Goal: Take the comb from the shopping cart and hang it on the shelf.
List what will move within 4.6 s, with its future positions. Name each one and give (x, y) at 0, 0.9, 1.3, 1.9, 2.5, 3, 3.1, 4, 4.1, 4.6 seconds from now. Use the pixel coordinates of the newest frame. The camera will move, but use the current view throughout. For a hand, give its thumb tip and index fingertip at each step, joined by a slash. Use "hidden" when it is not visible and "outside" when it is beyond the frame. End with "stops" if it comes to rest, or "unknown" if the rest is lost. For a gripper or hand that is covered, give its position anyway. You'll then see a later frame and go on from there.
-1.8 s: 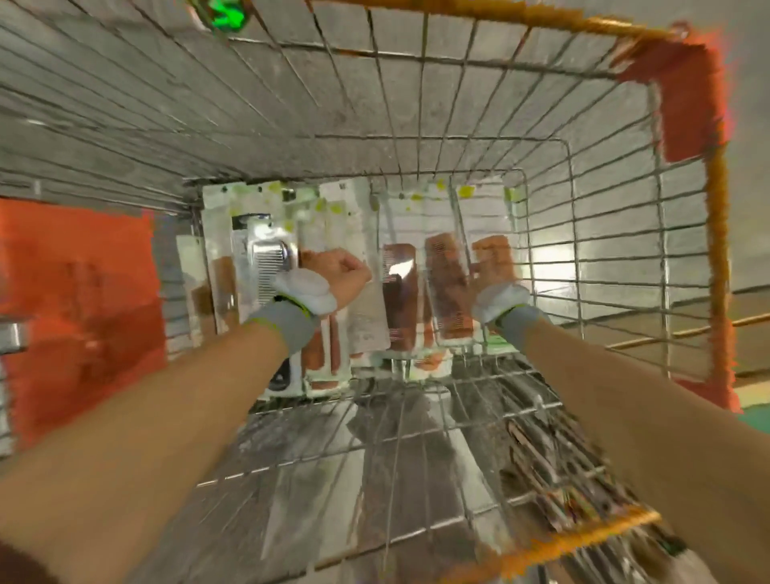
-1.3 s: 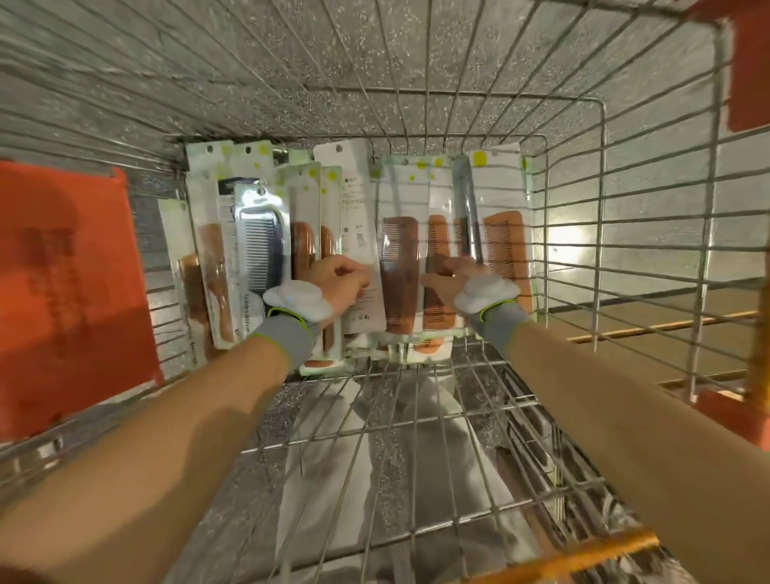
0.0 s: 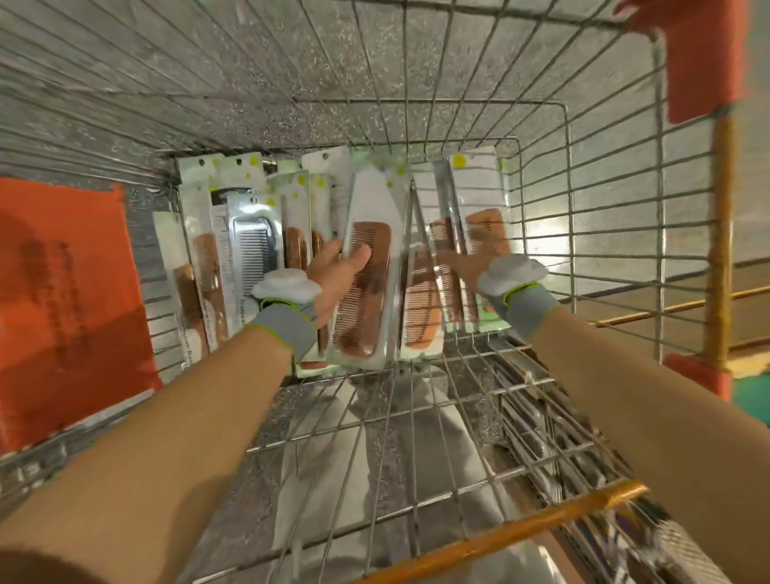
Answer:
packaged wooden comb with green-bottomed card: (485, 235) (466, 255) (441, 255) (426, 251) hidden hidden hidden hidden hidden hidden
stack of packaged rectangular wooden combs: (367, 267) (370, 278) (366, 274) (354, 256) (226, 300) hidden hidden hidden hidden hidden
left hand: (371, 246)/(356, 242) (372, 256)/(351, 254) (367, 256)/(353, 258) (355, 239)/(324, 233) (238, 217)/(287, 216) unknown
right hand: (429, 243)/(464, 240) (460, 264)/(488, 257) (429, 270)/(469, 253) (408, 262)/(456, 240) (120, 466)/(380, 286) unknown

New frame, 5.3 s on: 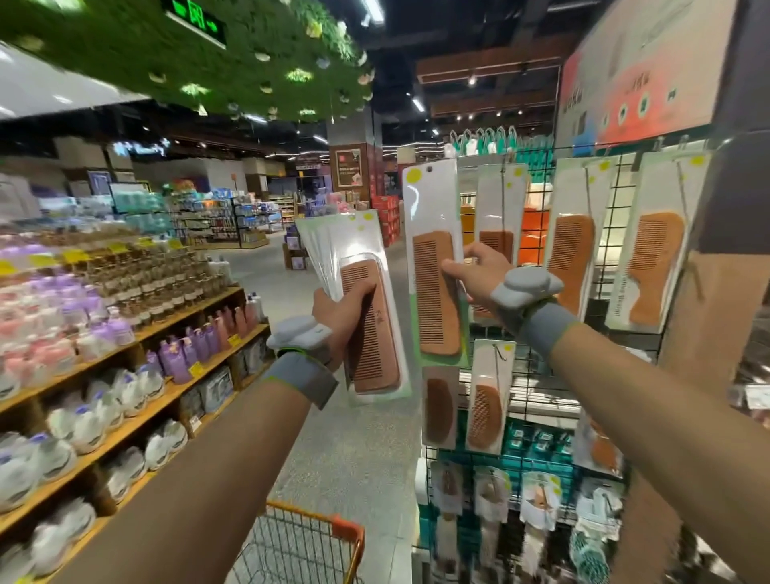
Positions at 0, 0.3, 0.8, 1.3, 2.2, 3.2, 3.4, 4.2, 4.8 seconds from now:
packaged wooden comb with green-bottomed card: (436, 267) (435, 271) (435, 260) (438, 247) (450, 223) stops
stack of packaged rectangular wooden combs: (365, 307) (369, 303) (372, 301) (376, 308) (396, 312) (426, 296) (426, 294) (433, 293) (415, 307)
packaged rectangular wooden comb: hidden hidden hidden hidden (445, 305) (502, 260) (503, 261) (497, 251) (498, 235)
left hand: (378, 274)/(347, 289) (384, 270)/(356, 286) (378, 274)/(352, 285) (385, 283)/(374, 291) (420, 287)/(421, 298) (438, 278)/(419, 280) (439, 276)/(416, 278) (439, 277)/(438, 281) (423, 288)/(418, 288)
right hand: (440, 260)/(447, 261) (440, 265)/(444, 264) (438, 255)/(443, 256) (439, 252)/(448, 261) (451, 298)/(448, 309) (509, 267)/(520, 259) (510, 268)/(518, 266) (512, 255)/(518, 277) (427, 302)/(441, 289)

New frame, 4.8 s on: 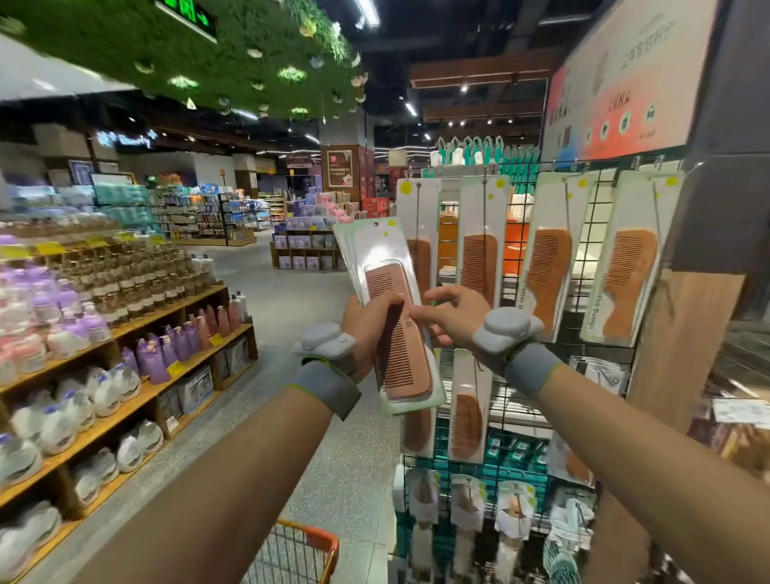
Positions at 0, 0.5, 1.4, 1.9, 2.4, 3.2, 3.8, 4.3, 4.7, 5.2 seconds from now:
stack of packaged rectangular wooden combs: (395, 315) (362, 289) (368, 274) (366, 273) (354, 307) (358, 306) (371, 307) (381, 307) (400, 344) (419, 321)
packaged rectangular wooden comb: hidden (403, 313) (407, 288) (407, 288) (406, 276) (419, 257) (413, 251) (423, 196) stops
packaged rectangular wooden comb: hidden hidden hidden hidden hidden hidden hidden (410, 321) (456, 326) (489, 274)
left hand: (403, 296)/(399, 296) (384, 307)/(399, 302) (381, 288)/(389, 283) (379, 290)/(384, 282) (348, 286)/(343, 278) (353, 285)/(349, 279) (363, 288)/(362, 285) (402, 300)/(409, 305) (393, 317)/(403, 316) (413, 291)/(419, 290)
right hand: (406, 311)/(421, 298) (413, 302)/(413, 311) (417, 291)/(417, 288) (420, 289)/(419, 288) (415, 280)/(419, 275) (426, 272)/(438, 280) (414, 272)/(415, 292) (424, 319)/(440, 329) (471, 304)/(468, 313) (497, 268)/(498, 262)

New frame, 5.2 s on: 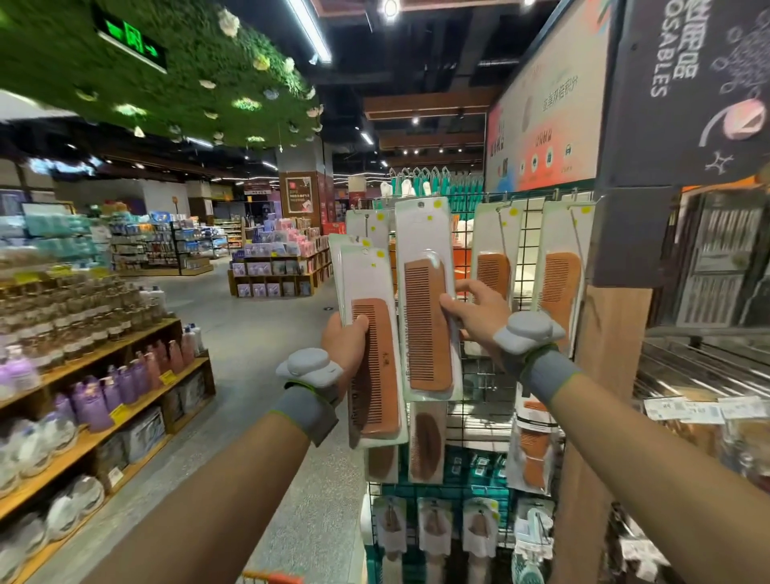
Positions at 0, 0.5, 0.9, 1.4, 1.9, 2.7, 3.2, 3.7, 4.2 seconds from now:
stack of packaged rectangular wooden combs: (371, 347) (359, 335) (362, 327) (366, 328) (321, 331) (295, 337) (311, 328) (328, 325) (372, 315)
packaged rectangular wooden comb: (427, 301) (424, 296) (428, 284) (418, 274) stops
packaged rectangular wooden comb: hidden hidden hidden hidden (364, 331) (355, 305) (367, 291) (365, 282) (365, 282)
left hand: (363, 318)/(369, 317) (352, 303)/(357, 308) (357, 295)/(364, 310) (361, 294)/(365, 311) (335, 297)/(338, 313) (291, 311)/(293, 321) (306, 303)/(308, 312) (323, 301)/(331, 315) (358, 292)/(372, 305)
right hand: (439, 293)/(441, 286) (436, 292)/(437, 290) (433, 288)/(447, 298) (422, 301)/(427, 318) (372, 307)/(376, 316) (358, 281)/(368, 290) (373, 276)/(382, 302) (372, 289)/(381, 302) (388, 303)/(389, 320)

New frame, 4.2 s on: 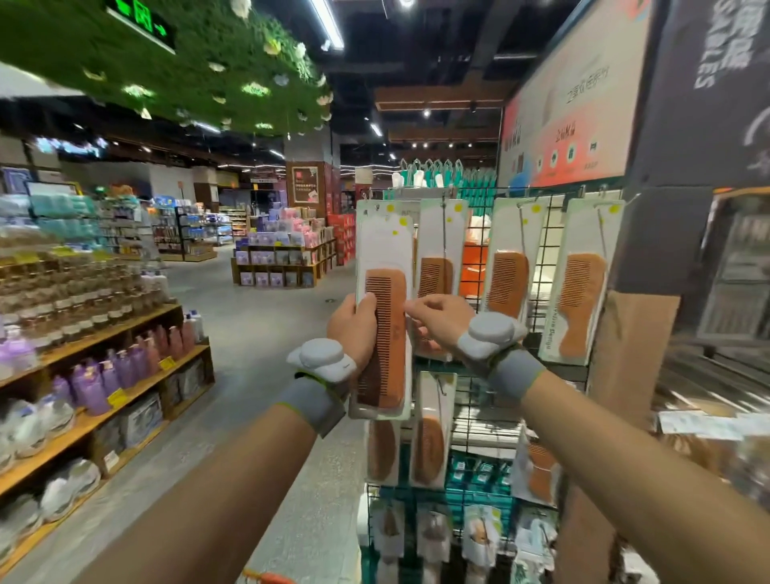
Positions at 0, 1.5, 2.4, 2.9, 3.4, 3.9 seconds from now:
stack of packaged rectangular wooden combs: (383, 313) (436, 291) (426, 305) hidden hidden hidden
left hand: (369, 288)/(384, 302) (423, 280)/(410, 285) (261, 477)/(262, 483) outside outside outside
right hand: (402, 300)/(401, 319) (450, 279)/(458, 290) (304, 467)/(302, 475) outside outside outside

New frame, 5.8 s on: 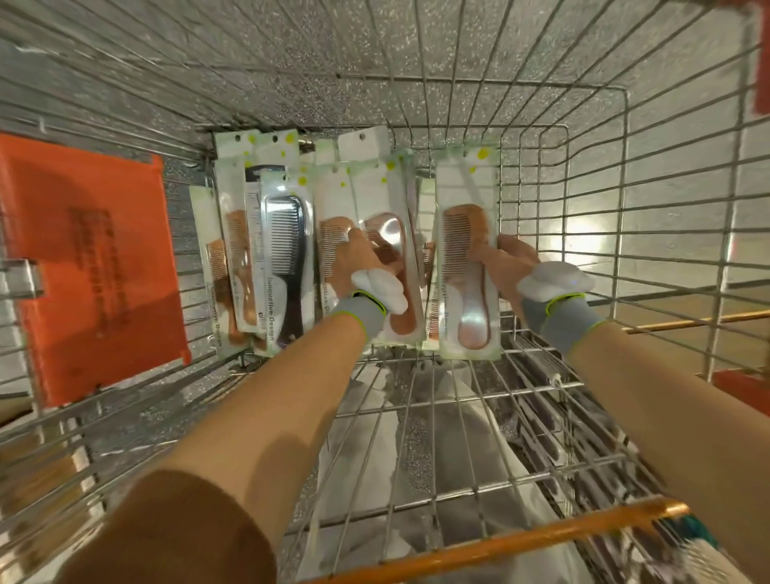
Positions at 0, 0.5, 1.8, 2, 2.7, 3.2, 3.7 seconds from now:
packaged wooden comb with handle: (467, 255) (463, 264) (438, 256) (441, 257) (441, 267) (465, 266) (446, 258)
packaged wooden comb with handle: (387, 250) (406, 251) hidden hidden hidden hidden hidden
packaged wooden comb with handle: (336, 241) (336, 241) (356, 247) (375, 267) (378, 268) (392, 253) (386, 255)
left hand: (394, 260)/(358, 238) (396, 247)/(376, 243) (353, 270)/(348, 228) (365, 265)/(334, 244) (388, 280)/(353, 262) (406, 272)/(365, 244) (396, 265)/(367, 242)
right hand: (465, 248)/(467, 249) (463, 254)/(467, 254) (431, 254)/(437, 255) (430, 250)/(435, 252) (437, 264)/(444, 254) (458, 261)/(468, 257) (438, 257)/(450, 250)

